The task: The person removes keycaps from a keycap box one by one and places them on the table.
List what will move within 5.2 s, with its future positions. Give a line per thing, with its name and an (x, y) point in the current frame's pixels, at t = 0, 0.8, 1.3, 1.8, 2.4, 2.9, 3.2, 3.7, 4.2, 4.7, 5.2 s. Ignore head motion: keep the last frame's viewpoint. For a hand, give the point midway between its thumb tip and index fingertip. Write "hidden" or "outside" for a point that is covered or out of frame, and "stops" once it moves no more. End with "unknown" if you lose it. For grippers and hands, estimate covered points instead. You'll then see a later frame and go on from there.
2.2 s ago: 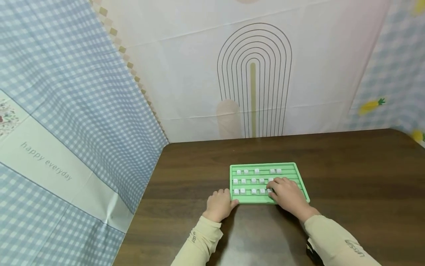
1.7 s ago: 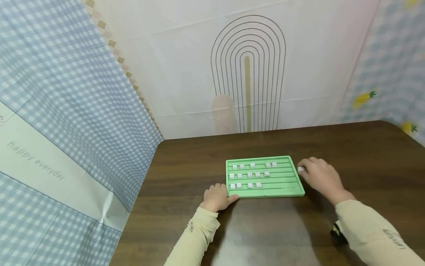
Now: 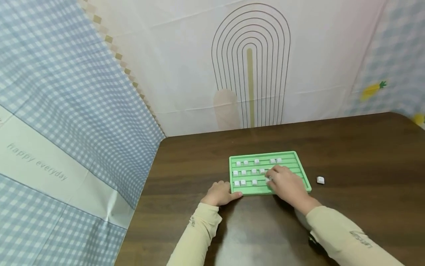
white keycap: (268, 180) (334, 181) stops
white keycap: (254, 182) (254, 182) (254, 182) (253, 182) (341, 177) (343, 184) stops
white keycap: (243, 182) (243, 182) (243, 182) (243, 182) (243, 182) (243, 182) (243, 182) (242, 183) (273, 167) (313, 178) (314, 178)
right hand: (269, 179) (329, 178) (263, 181) (257, 179) (339, 177) unknown

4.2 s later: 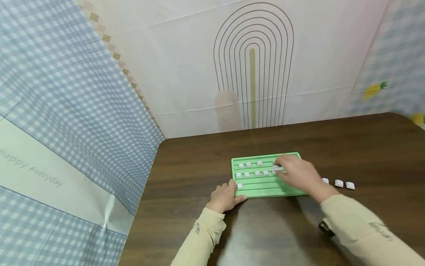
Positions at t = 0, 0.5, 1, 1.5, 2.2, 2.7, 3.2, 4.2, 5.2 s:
white keycap: (277, 168) (317, 179) (319, 180) stops
white keycap: (240, 186) (240, 186) (240, 186) (239, 186) (264, 171) (321, 170) (320, 174) stops
right hand: (276, 170) (317, 179) (302, 173) (242, 184) (264, 173) (320, 170) unknown

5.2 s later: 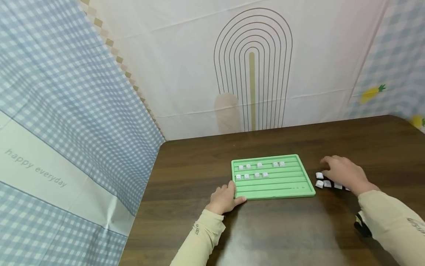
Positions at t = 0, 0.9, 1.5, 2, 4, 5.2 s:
white keycap: (265, 174) (264, 175) (334, 165) hidden hidden (340, 174)
white keycap: (246, 176) (246, 176) (246, 176) (246, 176) (246, 176) (279, 161)
right hand: (320, 168) (266, 173) (331, 167) (330, 167) unknown

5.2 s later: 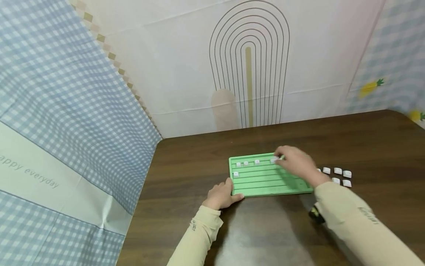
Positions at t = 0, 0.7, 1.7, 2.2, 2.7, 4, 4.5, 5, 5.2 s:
white keycap: (276, 158) hidden (315, 165) stops
white keycap: (236, 174) (236, 174) (236, 171) (320, 155) hidden (323, 163) stops
white keycap: (280, 160) (280, 160) (280, 160) (280, 160) (280, 160) (331, 160) stops

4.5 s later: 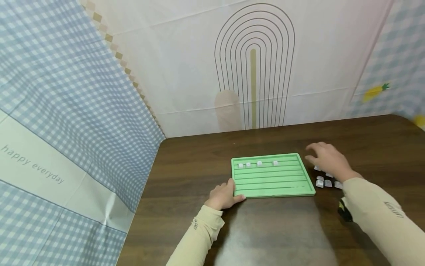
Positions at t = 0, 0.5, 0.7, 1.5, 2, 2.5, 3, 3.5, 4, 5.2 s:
white keycap: (276, 163) (274, 164) (274, 163) (345, 165) stops
white keycap: (260, 163) (260, 163) (260, 163) (260, 163) (260, 163) (257, 164) (265, 156) (357, 164) hidden (351, 169)
right hand: (306, 155) (274, 163) (275, 163) (345, 163) (308, 154) (258, 163) (267, 156) (359, 163) (347, 163) (251, 160)

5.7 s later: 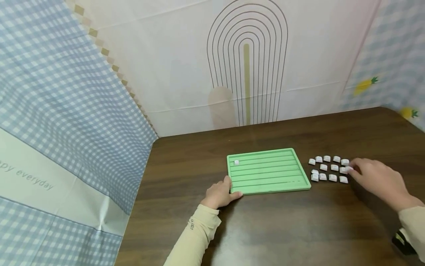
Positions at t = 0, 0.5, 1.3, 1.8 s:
white keycap: (349, 169) (351, 173) (355, 179) (355, 179)
white keycap: (236, 163) (236, 163) (236, 162) (288, 168)

